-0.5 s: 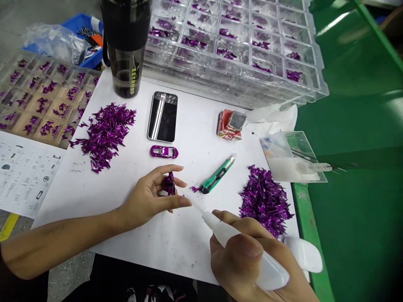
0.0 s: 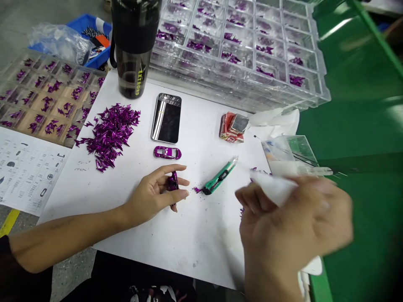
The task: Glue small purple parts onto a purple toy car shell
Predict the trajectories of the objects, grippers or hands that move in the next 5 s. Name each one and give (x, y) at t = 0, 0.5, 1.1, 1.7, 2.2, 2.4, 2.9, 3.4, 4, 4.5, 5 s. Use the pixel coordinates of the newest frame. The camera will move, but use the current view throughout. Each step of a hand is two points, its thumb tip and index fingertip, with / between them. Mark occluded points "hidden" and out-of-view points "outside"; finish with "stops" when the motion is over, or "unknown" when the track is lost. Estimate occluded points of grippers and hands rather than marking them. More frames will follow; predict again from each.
purple toy car shell: (173, 184) (175, 196) (172, 201) (169, 201) (165, 179) (167, 178) (173, 180) (173, 180) (177, 182) (174, 184) (172, 191)
translucent white glue bottle: (277, 189) (210, 152) stops
small purple plastic part: hidden hidden hidden (116, 163) (191, 163) (181, 173) (181, 176) (178, 177) (181, 179) hidden hidden
left hand: (189, 194)/(185, 169) (187, 205)/(189, 196) (184, 207)/(187, 195) (185, 209)/(170, 204) (181, 182)/(175, 165) (181, 175)/(175, 160) (185, 188)/(183, 168) (180, 188)/(183, 170) (187, 195)/(183, 151) (189, 193)/(181, 164) (173, 194)/(179, 188)
right hand: (286, 177)/(258, 179) (176, 164)/(185, 165) (123, 163)/(120, 165) (122, 164)/(114, 160) (185, 165)/(199, 158) (183, 181)/(179, 172) (187, 184)/(184, 174) (180, 186)/(177, 177) (183, 188)/(182, 176) (199, 195)/(190, 176) (347, 171)/(362, 164)

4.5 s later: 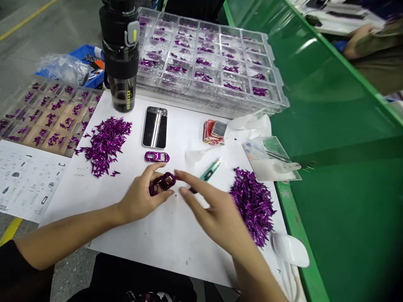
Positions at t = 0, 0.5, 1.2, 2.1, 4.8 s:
thin metal needle: hidden (311, 165) hidden (184, 182) hidden
left hand: (174, 190)/(168, 166) (162, 194)/(167, 187) (162, 194)/(170, 190) (170, 198)/(168, 191) (130, 157)/(113, 126)
right hand: (180, 190)/(173, 174) (309, 167)/(320, 160) unknown

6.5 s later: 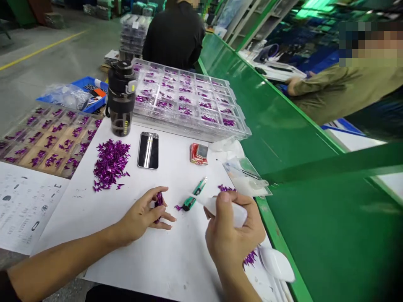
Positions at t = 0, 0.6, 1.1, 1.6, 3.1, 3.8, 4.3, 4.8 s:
purple toy car shell: (158, 204) (157, 204) (157, 203) (156, 203) (150, 196) (155, 199) (155, 200) (160, 208)
translucent white glue bottle: hidden (211, 250) (209, 246) (222, 202) (183, 173) stops
left hand: (168, 206)/(165, 190) (172, 215)/(163, 187) (171, 211)/(164, 188) (169, 209)/(163, 187) (158, 194)/(155, 181) (164, 204)/(161, 187) (160, 206)/(165, 187) (167, 215)/(161, 182)

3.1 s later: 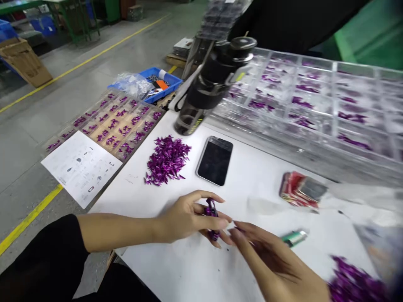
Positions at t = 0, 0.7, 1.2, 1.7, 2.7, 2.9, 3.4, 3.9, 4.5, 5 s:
purple toy car shell: (212, 219) (218, 226) (220, 227) (228, 243) (218, 243) (217, 241) (216, 238) (216, 236) (217, 237) (229, 247)
thin metal needle: hidden hidden hidden hidden hidden (266, 254) (262, 249) (259, 245) (370, 280) outside
left hand: (237, 228)/(223, 204) (232, 240)/(230, 214) (223, 238)/(238, 218) (233, 256)/(232, 208) (212, 245)/(225, 244) (211, 244)/(224, 242) (214, 245)/(222, 241) (221, 249)/(222, 238) (224, 250)/(227, 241) (233, 256)/(257, 244)
right hand: (231, 232)/(238, 226) (234, 238)/(228, 225) (231, 240)/(228, 228) (238, 250)/(230, 227) unknown

